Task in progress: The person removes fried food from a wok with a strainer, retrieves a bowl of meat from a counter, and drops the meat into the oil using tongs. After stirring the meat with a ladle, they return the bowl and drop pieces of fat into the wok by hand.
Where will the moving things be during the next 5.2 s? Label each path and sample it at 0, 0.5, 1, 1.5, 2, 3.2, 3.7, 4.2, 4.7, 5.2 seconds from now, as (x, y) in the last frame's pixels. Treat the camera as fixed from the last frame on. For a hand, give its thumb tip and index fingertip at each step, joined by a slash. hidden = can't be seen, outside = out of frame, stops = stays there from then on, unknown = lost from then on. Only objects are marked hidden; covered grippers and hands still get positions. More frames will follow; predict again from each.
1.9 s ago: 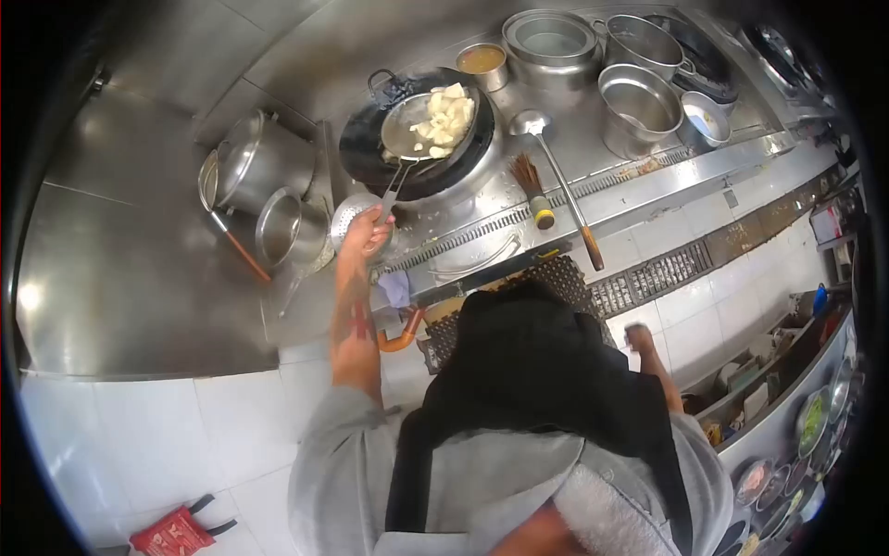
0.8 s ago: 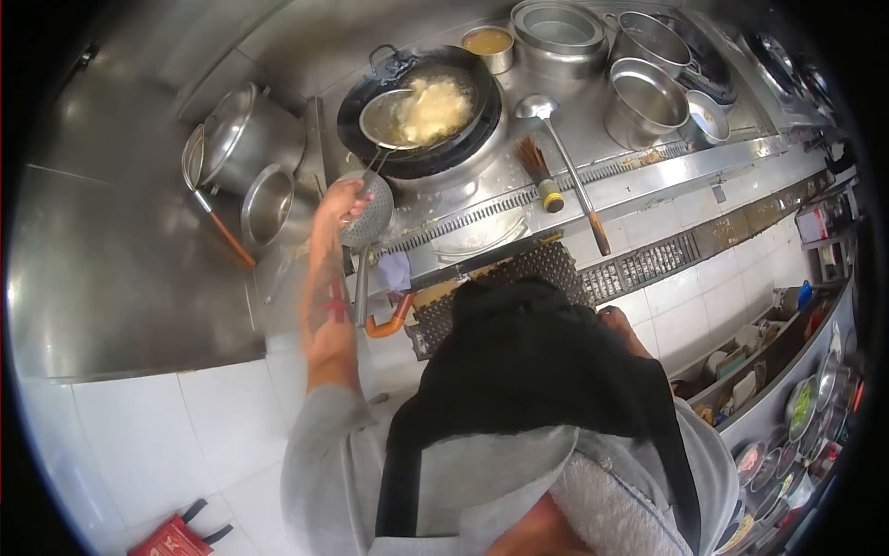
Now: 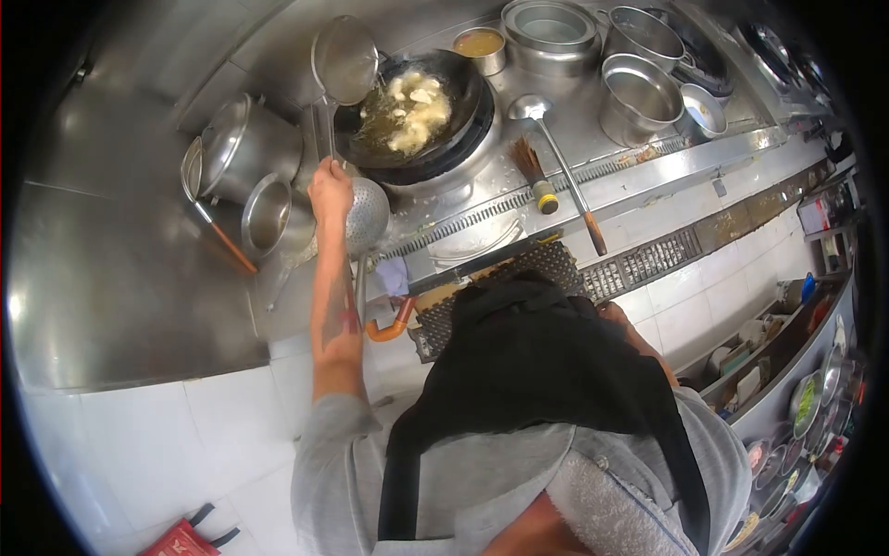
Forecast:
wire mesh strainer: (343, 63) (322, 108) (389, 97) (308, 98) (340, 118) (409, 112) (401, 108) (414, 124) (382, 128) (421, 104)
long steel ladle with wooden handle: (561, 164) (561, 164) (561, 162) (529, 67) (461, 82) (500, 109) (528, 119) (522, 112) (525, 114) (538, 114)
pale fried food pieces: (415, 110) (415, 110) (428, 96) (407, 125) (407, 125) (416, 107) (403, 100) (413, 119) (385, 120) (421, 100)
left hand: (333, 163)/(333, 162) (318, 180)/(320, 182) (356, 171)/(361, 167) (283, 175)/(288, 175) (306, 178)/(309, 175) (385, 172)/(392, 169) (388, 165)/(395, 164) (395, 181)/(403, 174) (375, 178)/(378, 177) (399, 164)/(406, 162)
right hand: (598, 310)/(599, 313) (598, 320)/(601, 321) (600, 225)/(590, 237) (569, 134)/(573, 127) (497, 117)/(506, 118) (533, 187)/(536, 186) (557, 196)/(557, 190) (550, 189)/(549, 184) (553, 189)/(552, 184) (567, 194)/(567, 186)

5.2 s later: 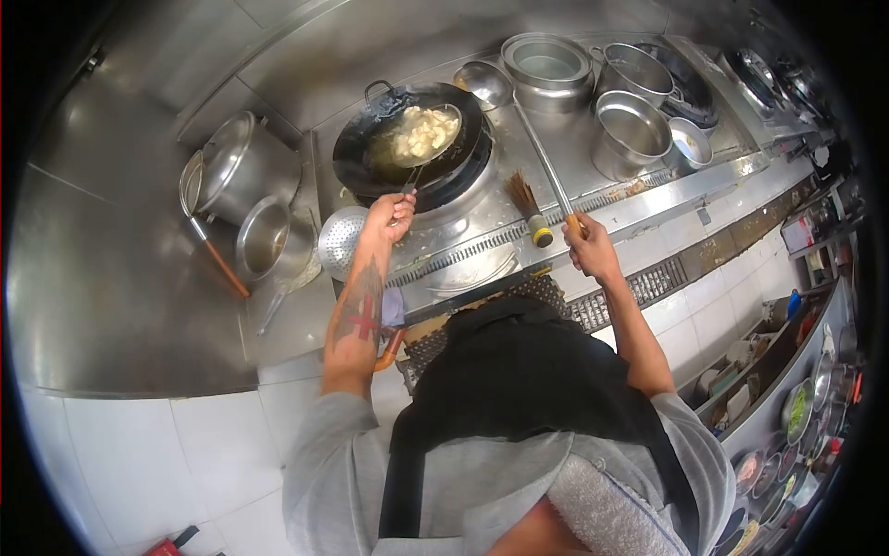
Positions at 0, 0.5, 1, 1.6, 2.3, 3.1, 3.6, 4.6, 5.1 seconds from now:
wire mesh strainer: (428, 136) (398, 140) (398, 130) (405, 149) (387, 160) (426, 157) (420, 156) (512, 206) (525, 205)
long steel ladle with wooden handle: (538, 150) (540, 150) (519, 145) (446, 131) (425, 162) (592, 191) (783, 409) (820, 437) (813, 462)
pale fried food pieces: (426, 132) (399, 135) (400, 128) (409, 142) (385, 147) (542, 109) (820, 360) (825, 429) (825, 450)
left hand: (404, 194)/(410, 193) (392, 189)/(396, 188) (390, 201)/(400, 204) (401, 223)/(404, 220) (381, 236)/(387, 234) (368, 234)/(382, 228) (401, 225)/(411, 220) (479, 275)/(476, 263) (490, 281)/(485, 267)
right hand: (566, 227)/(566, 219) (570, 228)/(568, 222) (557, 237)/(556, 225) (503, 171)/(491, 146) (453, 164)/(453, 168) (623, 236)/(615, 229) (763, 428)/(765, 419) (820, 432)/(819, 433) (806, 462)/(804, 464)

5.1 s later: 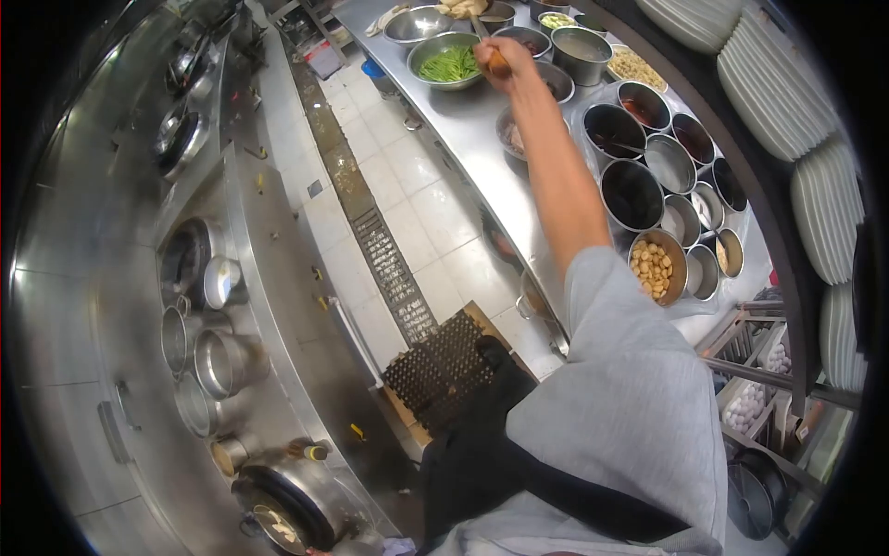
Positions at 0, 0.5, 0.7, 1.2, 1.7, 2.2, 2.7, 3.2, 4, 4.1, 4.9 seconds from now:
wire mesh strainer: (275, 530) (274, 525) (273, 523) (270, 505) (270, 505) (267, 513) (275, 531) (254, 533) outside outside hidden
long steel ladle with wooden handle: (479, 28) (542, 80) (571, 109) (238, 435) (278, 528) (276, 533) (262, 409) (566, 141) (284, 431) (293, 439) (299, 431)
pale fried food pieces: (463, 7) (509, 58) (528, 82) stops

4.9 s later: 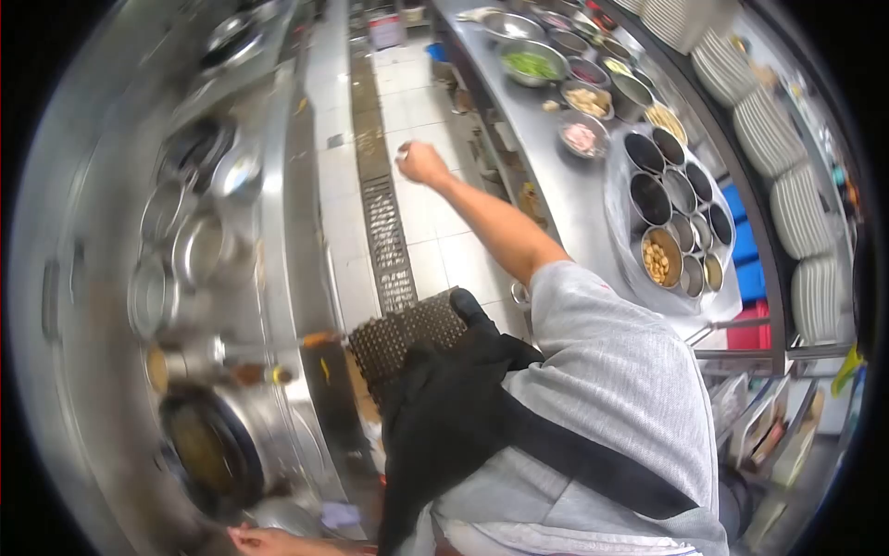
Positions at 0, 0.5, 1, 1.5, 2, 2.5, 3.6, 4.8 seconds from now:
steel bowl of red meat: (586, 71) (586, 71) (583, 64) (581, 76) (584, 38) (353, 515) outside (244, 520)
left hand: (236, 538)/(233, 533) (238, 281)/(230, 294) (306, 192)/(290, 201) (316, 192)/(300, 198) (294, 285)/(280, 280) outside outside (260, 540)/(265, 539)
right hand: (402, 159)/(405, 153) (564, 81)/(566, 82) (580, 62)/(586, 60) (596, 74)/(599, 76) (589, 45)/(594, 50) (342, 521)/(334, 519) outside (192, 518)/(186, 509)

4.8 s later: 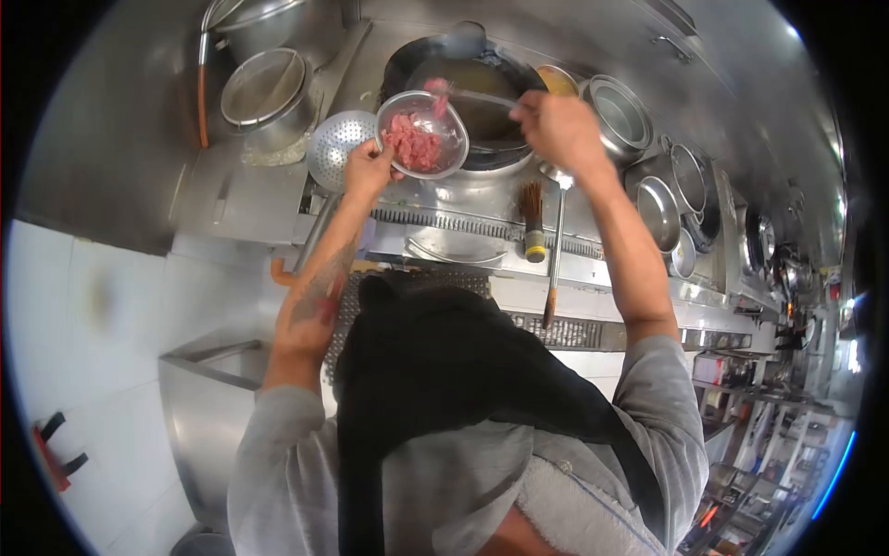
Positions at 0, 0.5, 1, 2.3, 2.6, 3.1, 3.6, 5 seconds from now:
steel bowl of red meat: (421, 135) (384, 149) (432, 131) (422, 141) (397, 156) (428, 128) (390, 143) (379, 155)
metal tongs: (483, 97) (473, 73) (457, 125) (493, 97) (498, 117) (480, 131) (493, 99) hidden
left hand: (393, 146)/(394, 155) (358, 165)/(362, 172) (394, 142)/(393, 153) (387, 155)/(392, 157) (364, 173)/(368, 176) (389, 145)/(393, 149) (364, 164)/(368, 166) (351, 180)/(355, 181)
right hand: (517, 113)/(525, 110) (486, 73)/(494, 72) (487, 132)/(498, 122) (523, 116)/(533, 115) (510, 110)/(523, 110) (508, 140)/(522, 133) (521, 105)/(534, 105) (496, 83)/(496, 84)

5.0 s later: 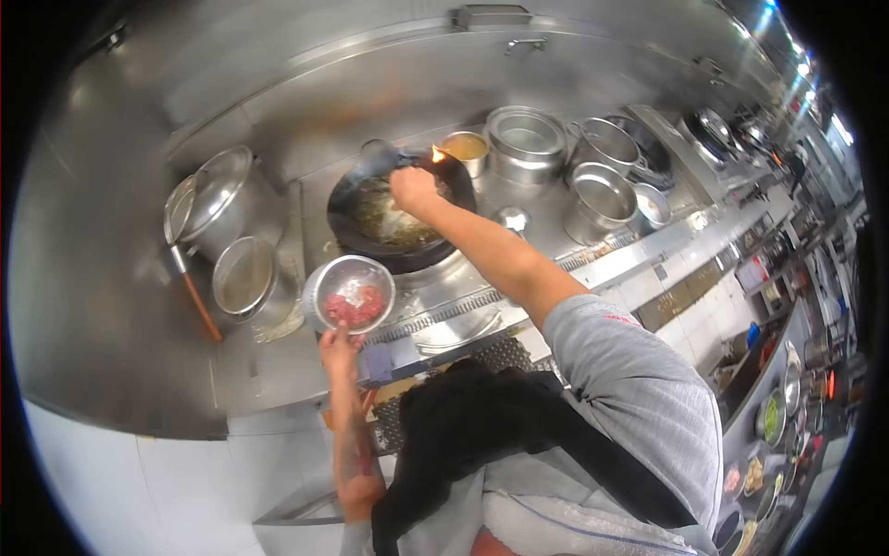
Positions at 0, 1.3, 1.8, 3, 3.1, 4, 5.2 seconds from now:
steel bowl of red meat: (353, 293) (351, 289) (371, 286) stops
metal tongs: hidden (381, 210) (412, 236) (418, 209) (420, 206) (379, 205) (394, 182)
left hand: (343, 322)/(346, 321) (334, 312)/(340, 322) (353, 306)/(358, 315) stops
right hand: (400, 192)/(402, 192) (409, 210)/(419, 196) (436, 239)/(444, 230) (437, 204)/(444, 201) (438, 197)/(445, 192) (395, 207)/(405, 194) (402, 174)/(412, 163)

